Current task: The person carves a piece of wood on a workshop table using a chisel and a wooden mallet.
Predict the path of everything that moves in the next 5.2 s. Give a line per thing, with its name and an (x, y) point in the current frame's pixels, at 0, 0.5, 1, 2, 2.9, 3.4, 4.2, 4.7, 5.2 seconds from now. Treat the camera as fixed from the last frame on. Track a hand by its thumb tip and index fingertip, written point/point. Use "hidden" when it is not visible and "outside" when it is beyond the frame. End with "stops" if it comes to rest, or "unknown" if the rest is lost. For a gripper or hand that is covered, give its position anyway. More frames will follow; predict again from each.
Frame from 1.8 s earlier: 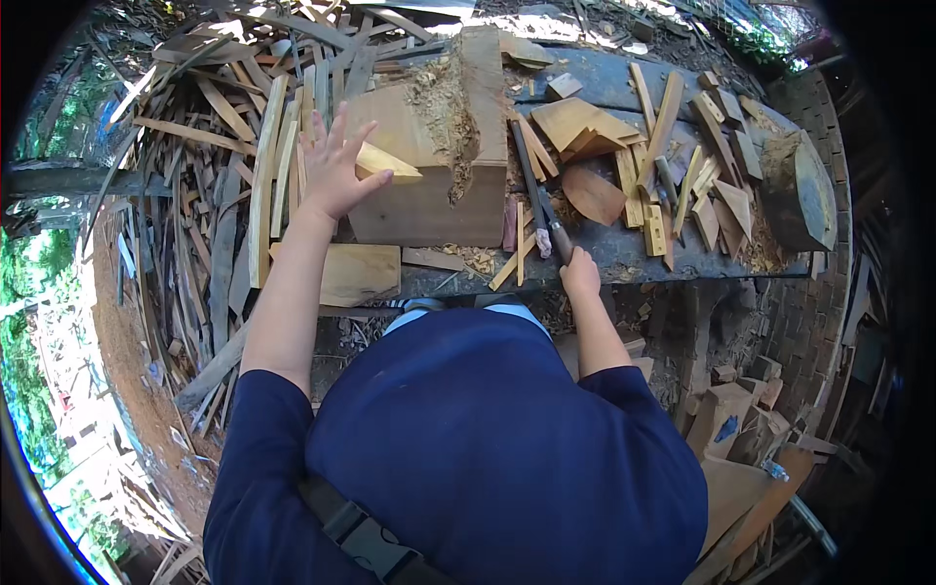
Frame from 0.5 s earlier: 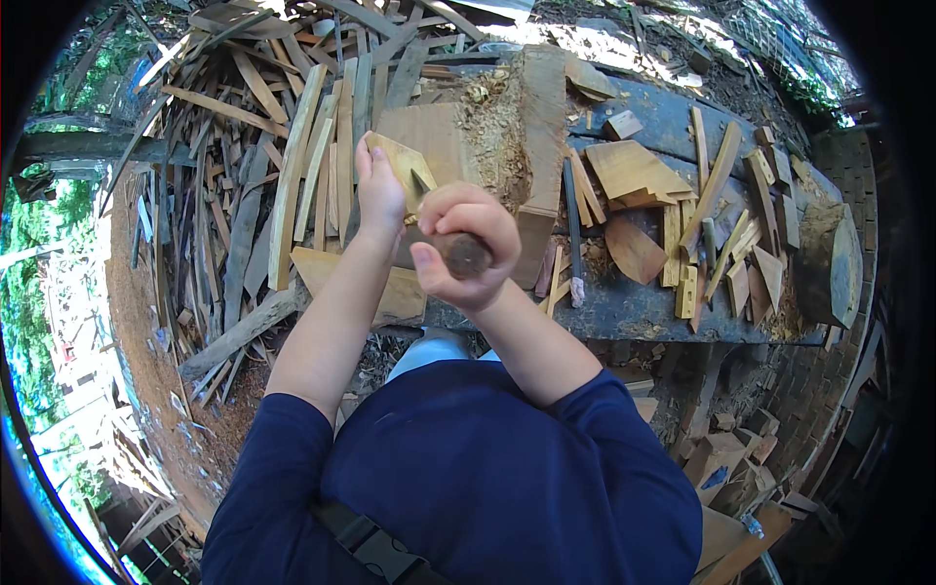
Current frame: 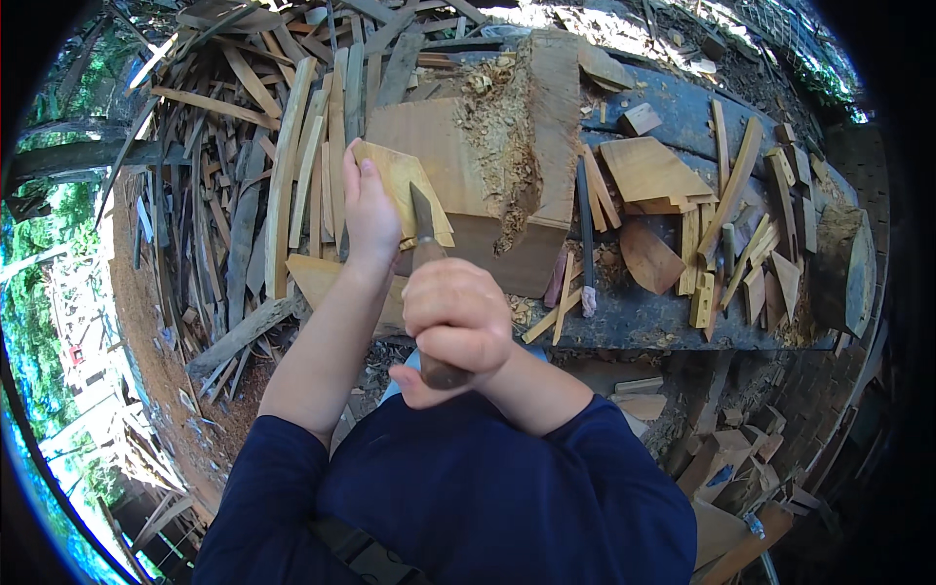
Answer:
wooden-handled chisel: (429, 263) (426, 263) (609, 329) (511, 219) (626, 138) (653, 112) (497, 128) (401, 166) (414, 146)
angular yellow wood workpiece: (404, 193) (404, 195) (421, 180) (435, 176) (443, 179) (438, 180) (440, 189) (426, 178) (430, 177)
left hand: (364, 159)/(364, 139) (362, 163)/(366, 141) (374, 146)/(362, 134) (406, 145)/(372, 155) (421, 149)/(382, 148) (432, 166)/(401, 168) (430, 195)/(404, 187) (413, 191)/(401, 176) (399, 194)/(405, 178)
right hand: (389, 352)/(418, 328) (390, 381)/(424, 361) (718, 331)/(759, 296) (634, 122)/(683, 86) (763, 119)/(744, 99) (789, 28)/(818, 60) outside (375, 66)/(402, 34) (368, 19)/outside

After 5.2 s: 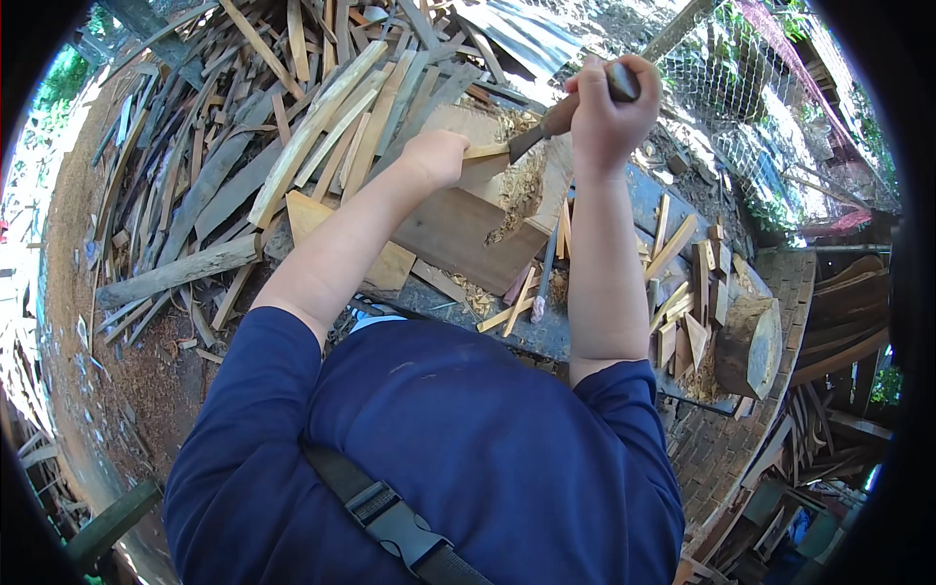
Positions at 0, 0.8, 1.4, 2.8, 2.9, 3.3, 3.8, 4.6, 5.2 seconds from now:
wooden-handled chisel: (563, 116) (561, 116) (555, 105) (530, 92) (535, 67) (540, 71) (530, 82) (603, 117) (543, 129)
angular yellow wood workpiece: (480, 161) (480, 162) (474, 156) (466, 170) (464, 152) (471, 150) (460, 156) (449, 170) (445, 181)
left hand: (453, 162)/(459, 155) (454, 167)/(461, 160) (450, 156)/(456, 156) (438, 159)/(443, 159) (438, 157)/(442, 158) (445, 156)/(448, 158) (436, 159)/(439, 158) (432, 181)/(427, 169) (434, 186)/(435, 167)
right hand: (587, 61)/(606, 62) (578, 70)/(594, 68) (572, 48)/(596, 43) (520, 48)/(533, 41) (506, 48)/(530, 38) (526, 45)/(544, 38) (521, 54)/(541, 45) (639, 78)/(657, 76) (556, 93)/(577, 88)

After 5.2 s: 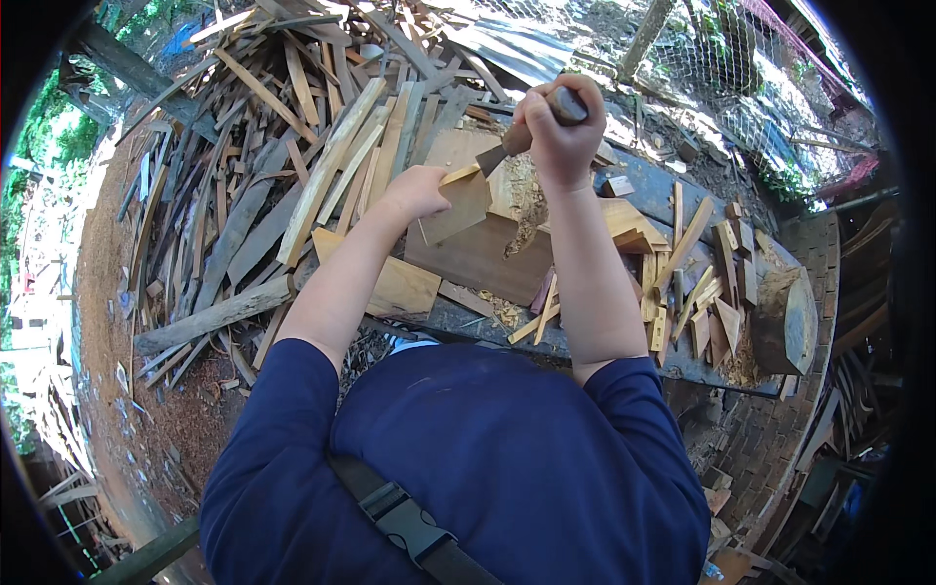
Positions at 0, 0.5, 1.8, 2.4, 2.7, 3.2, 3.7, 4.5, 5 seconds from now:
angular yellow wood workpiece: (455, 202) (458, 180) (439, 190) (439, 190) (439, 190) (439, 190) (439, 190) (476, 178) (474, 169)
left hand: (444, 207)/(443, 190) (446, 183)/(447, 167) (192, 237)/(247, 172) (144, 347)/(154, 298) (135, 356)/(140, 316) (134, 360)/(132, 335) (123, 390)/(113, 376) (459, 182)/(456, 174) (459, 187)/(460, 177)
right hand: (529, 98)/(547, 90) (563, 94)/(580, 90) (529, 100)/(547, 96) (535, 100)/(551, 93) (539, 101)/(555, 93) (538, 103)/(556, 100) (532, 103)/(550, 97) (548, 119)/(561, 109) (534, 103)/(551, 94)

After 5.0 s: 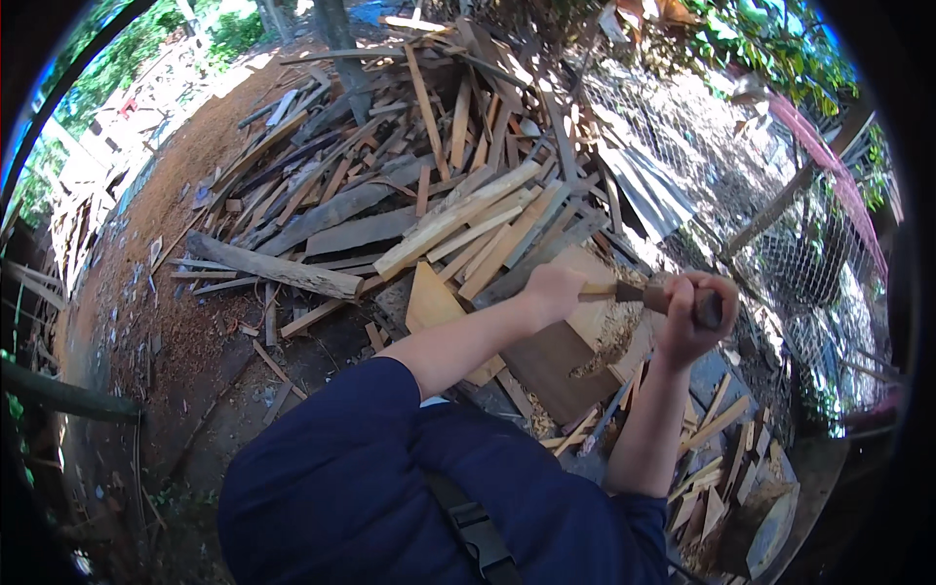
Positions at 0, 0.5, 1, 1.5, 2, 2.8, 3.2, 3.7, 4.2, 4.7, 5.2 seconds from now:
wooden-handled chisel: (655, 298) (664, 346) (644, 327) (631, 309) (629, 294) (589, 289) (584, 281) (594, 283) (590, 285) (585, 285) (580, 286)
angular yellow wood workpiece: (589, 294) (570, 299) (563, 304) (563, 302) (565, 303) (577, 312) stops
left hand: (572, 301)/(575, 294) (563, 315)/(575, 309) (549, 331)/(574, 320) (552, 329)/(575, 318) (555, 332)/(575, 311) (599, 299)/(602, 282) (592, 286)/(594, 270) (599, 283)/(603, 267) (594, 285)/(598, 269) (587, 285)/(592, 267) (586, 287)/(589, 269)
right hand: (678, 278)/(694, 279) (699, 329)/(713, 327) (672, 307)/(684, 308) (649, 286)/(661, 285) (618, 277)/(634, 276) (584, 434)/(604, 426) (589, 518)/(597, 512) (612, 492)/(624, 485) unknown

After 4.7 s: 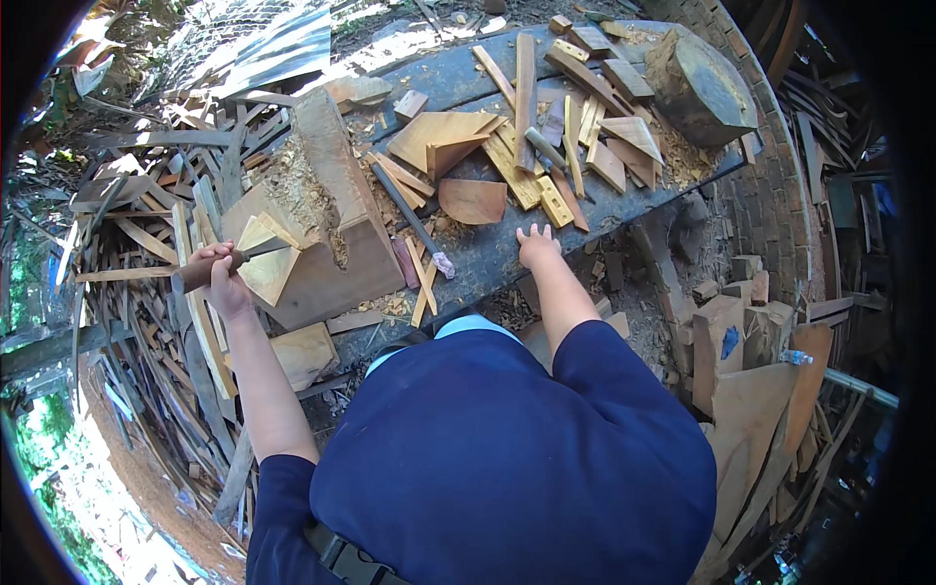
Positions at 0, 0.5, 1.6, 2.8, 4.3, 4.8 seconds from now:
right hand: (531, 256)/(519, 231) (498, 359)/(501, 348) (533, 313)/(541, 292) (552, 214)/(561, 200) (554, 232)/(564, 219) (548, 188)/(554, 176)

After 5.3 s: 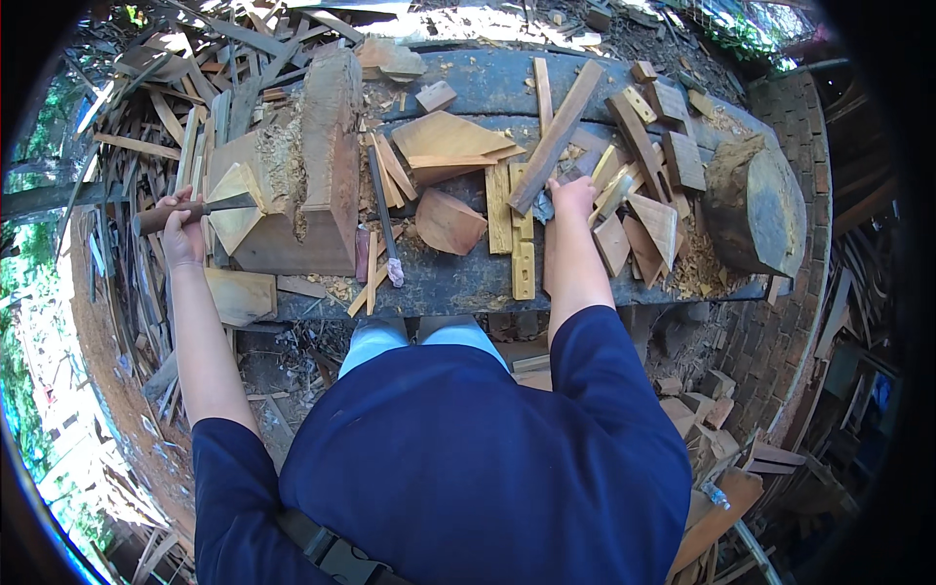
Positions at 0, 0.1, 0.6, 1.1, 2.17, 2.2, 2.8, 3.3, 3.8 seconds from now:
wooden-handled chisel: (187, 212) (186, 211) (190, 206) (202, 196) (221, 164) (218, 164) (218, 159) (216, 168) (223, 163)
dark wooden mallet block: (570, 178) (570, 177) (561, 177) (399, 185) (107, 174) (128, 151) (108, 132) (96, 144) (135, 181)
left hand: (185, 213)/(173, 200) (186, 211)/(174, 198) (188, 208)/(176, 196) (208, 192)/(195, 181) (238, 169)/(233, 158) (236, 168)/(232, 158) (237, 169)/(232, 160) (234, 172)/(230, 166) (241, 168)/(239, 156)
right hand: (557, 182)/(587, 185) (559, 182)/(587, 186) (582, 222)/(552, 189) (377, 232)/(388, 193) (111, 277)/(103, 201) (135, 264)/(129, 195) (116, 262)/(110, 201) (111, 249)/(114, 178) (138, 252)/(140, 195)

